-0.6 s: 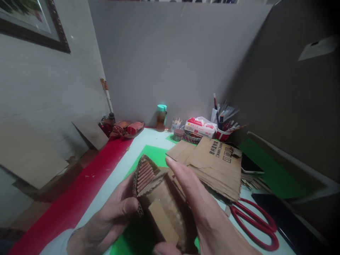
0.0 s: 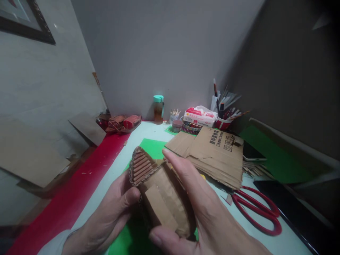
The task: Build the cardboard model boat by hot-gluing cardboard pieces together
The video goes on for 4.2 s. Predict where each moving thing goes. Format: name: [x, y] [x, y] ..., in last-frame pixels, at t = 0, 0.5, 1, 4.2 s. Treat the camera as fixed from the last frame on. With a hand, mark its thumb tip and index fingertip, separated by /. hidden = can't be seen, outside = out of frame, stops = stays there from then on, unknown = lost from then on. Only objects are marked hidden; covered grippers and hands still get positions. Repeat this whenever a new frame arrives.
cardboard model boat: [160, 195] [159, 192] [159, 193] [149, 202]
left hand: [140, 184]/[143, 156] [154, 219]/[157, 171] unknown
right hand: [151, 228]/[160, 152] [153, 227]/[159, 154] [161, 243]/[171, 145] [172, 195]/[164, 185]

